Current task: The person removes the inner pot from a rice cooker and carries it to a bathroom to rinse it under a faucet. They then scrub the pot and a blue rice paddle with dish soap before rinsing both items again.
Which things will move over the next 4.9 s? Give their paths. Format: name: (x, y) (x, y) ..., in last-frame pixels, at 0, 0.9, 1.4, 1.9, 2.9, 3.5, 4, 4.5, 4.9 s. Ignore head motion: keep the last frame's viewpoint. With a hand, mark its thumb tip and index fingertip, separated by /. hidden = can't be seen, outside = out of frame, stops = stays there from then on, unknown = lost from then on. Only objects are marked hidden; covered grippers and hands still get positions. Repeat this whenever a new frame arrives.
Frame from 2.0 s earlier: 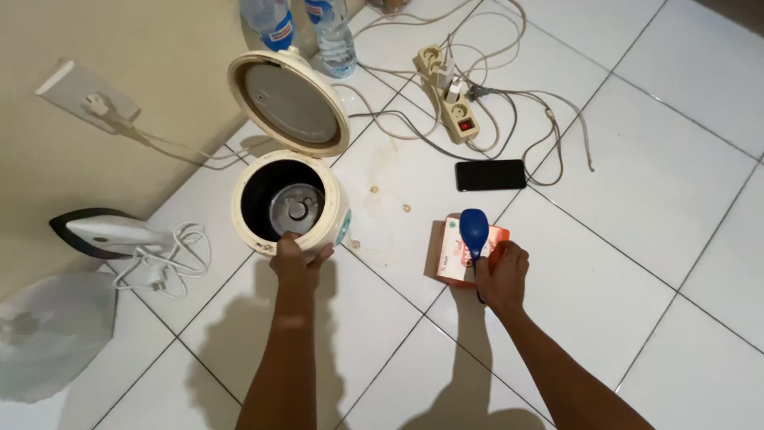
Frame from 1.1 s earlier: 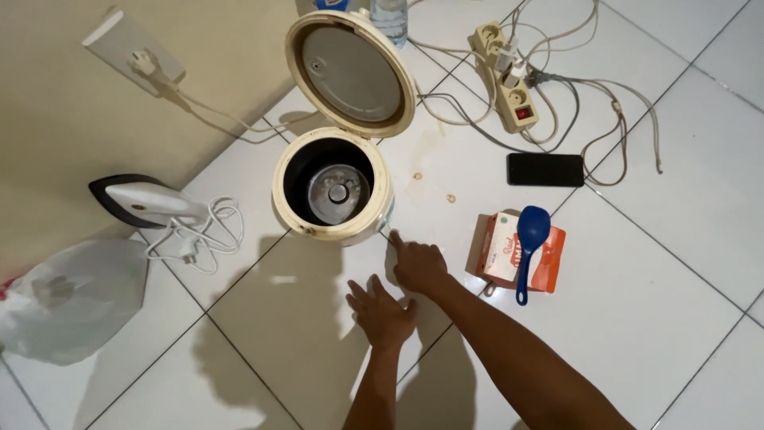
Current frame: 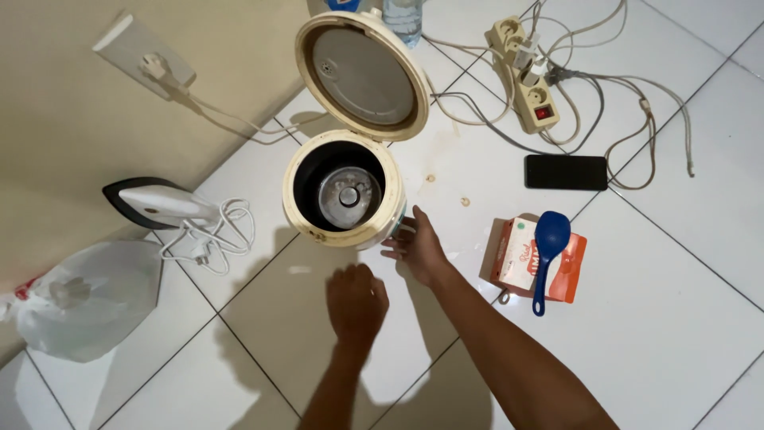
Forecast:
cream rice cooker with hinged lid: (344, 185) (342, 188) (346, 188) (344, 184) (301, 228) (290, 225) (299, 224) (320, 214) (352, 208)
left hand: (385, 275)/(371, 266) (329, 186)/(349, 150) (331, 194)/(324, 151) (307, 176)/(300, 174) (291, 233)/(293, 225) (297, 223)/(305, 212) (299, 223)/(308, 214) (292, 206)/(304, 203) (345, 183)/(340, 180)
right hand: (416, 209)/(395, 220) (420, 213)/(400, 223) (421, 211)/(393, 225) (452, 203)/(418, 209) (448, 287)/(445, 253) (454, 305)/(458, 270) (449, 285)/(453, 275) (442, 281)/(448, 278) (432, 297)/(436, 303)

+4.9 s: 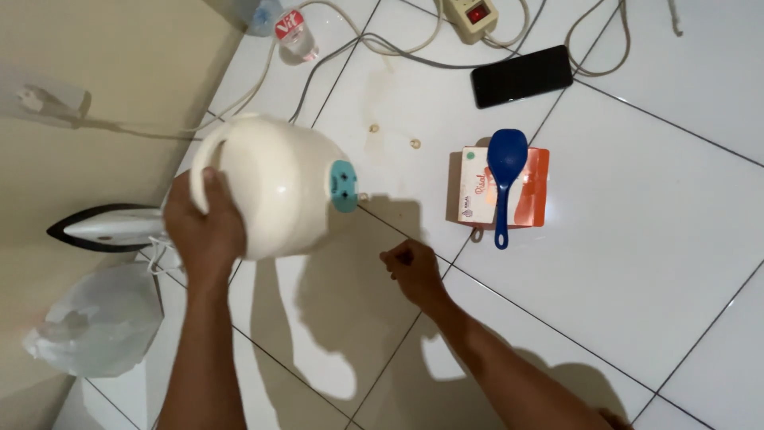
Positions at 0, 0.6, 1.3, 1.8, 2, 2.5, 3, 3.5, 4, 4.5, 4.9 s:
cream rice cooker with hinged lid: (275, 186) (331, 161) (359, 157) (356, 153) (355, 150) (343, 155) (336, 163) stops
left hand: (206, 172)/(208, 168) (307, 142)/(290, 135) (325, 138)/(320, 140) (243, 190)/(251, 188) (238, 191)/(241, 190) (247, 188)/(253, 184) (295, 221)/(283, 213) (308, 217)/(299, 217) (318, 242)/(271, 213) unknown
right hand: (383, 256)/(390, 260) (390, 253)/(400, 281) (386, 267)/(389, 261) (287, 227)/(319, 207) (290, 216)/(323, 208) outside outside (504, 166)/(508, 174) (497, 161)/(506, 154) unknown

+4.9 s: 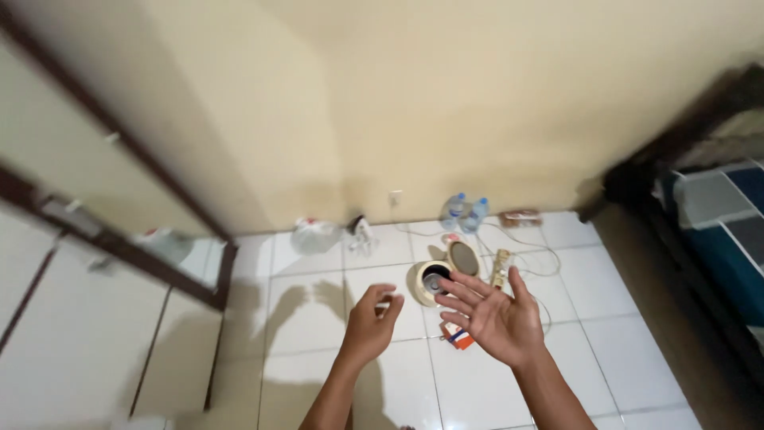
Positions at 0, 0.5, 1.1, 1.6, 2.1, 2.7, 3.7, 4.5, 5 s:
left hand: (401, 299)/(395, 290) outside unknown
right hand: (514, 265)/(451, 273) outside unknown

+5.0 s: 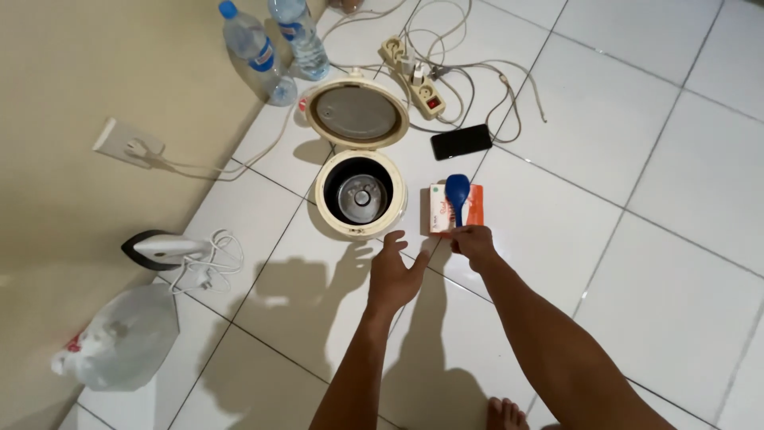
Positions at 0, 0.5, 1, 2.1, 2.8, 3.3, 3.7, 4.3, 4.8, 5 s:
blue rice paddle: (457, 198) (411, 70) hidden hidden hidden hidden hidden hidden hidden outside
right hand: (452, 232)/(451, 236) (560, 259)/(531, 136) unknown

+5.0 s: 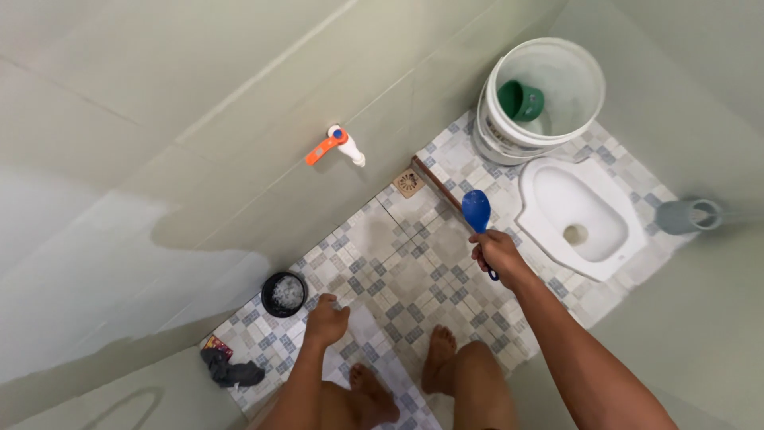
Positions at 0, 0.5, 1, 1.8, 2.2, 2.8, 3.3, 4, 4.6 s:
blue rice paddle: (479, 221) (416, 227) (396, 238) (357, 256) (357, 245) (383, 243) (368, 251) (362, 252) (359, 258)
black inner pot with rice residue: (284, 294) (284, 294) (284, 294) (296, 283) (346, 245) (376, 226) (365, 235) (371, 245) (372, 244)
left hand: (347, 308)/(333, 298) (321, 297)/(317, 306) (294, 307)/(302, 309) (304, 300)/(299, 292) (341, 267)/(324, 254) (374, 249)/(354, 233) (361, 259)/(341, 242) (365, 271)/(348, 251) (363, 272)/(346, 250)
right hand: (479, 238)/(470, 242) (414, 238)/(412, 239) (397, 247)/(395, 249) (368, 270)/(367, 262) (372, 257)/(367, 246) (394, 244)/(390, 241) (379, 254)/(376, 249) (374, 256)/(372, 250) (375, 266)/(371, 261)

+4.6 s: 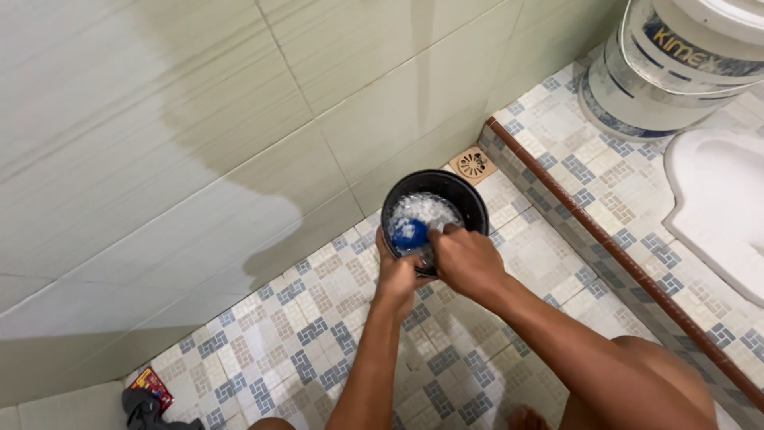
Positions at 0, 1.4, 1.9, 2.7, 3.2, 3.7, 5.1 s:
blue rice paddle: (413, 234) (410, 240) (396, 226) (398, 224) (400, 217) (407, 236) (402, 238)
black inner pot with rice residue: (433, 220) (421, 220) (408, 220) (417, 218) (414, 216) (402, 217) (402, 223)
left hand: (419, 262)/(387, 220) (412, 256)/(372, 226) (400, 256)/(359, 229) (409, 248)/(370, 225) (408, 251)/(368, 225) (402, 254)/(356, 227) (399, 259)/(359, 231)
right hand: (446, 252)/(437, 242) (432, 247)/(431, 243) (421, 239)/(418, 230) (421, 236)/(419, 228) (421, 225)/(421, 227) (429, 231)/(429, 233) (422, 235)/(424, 238)

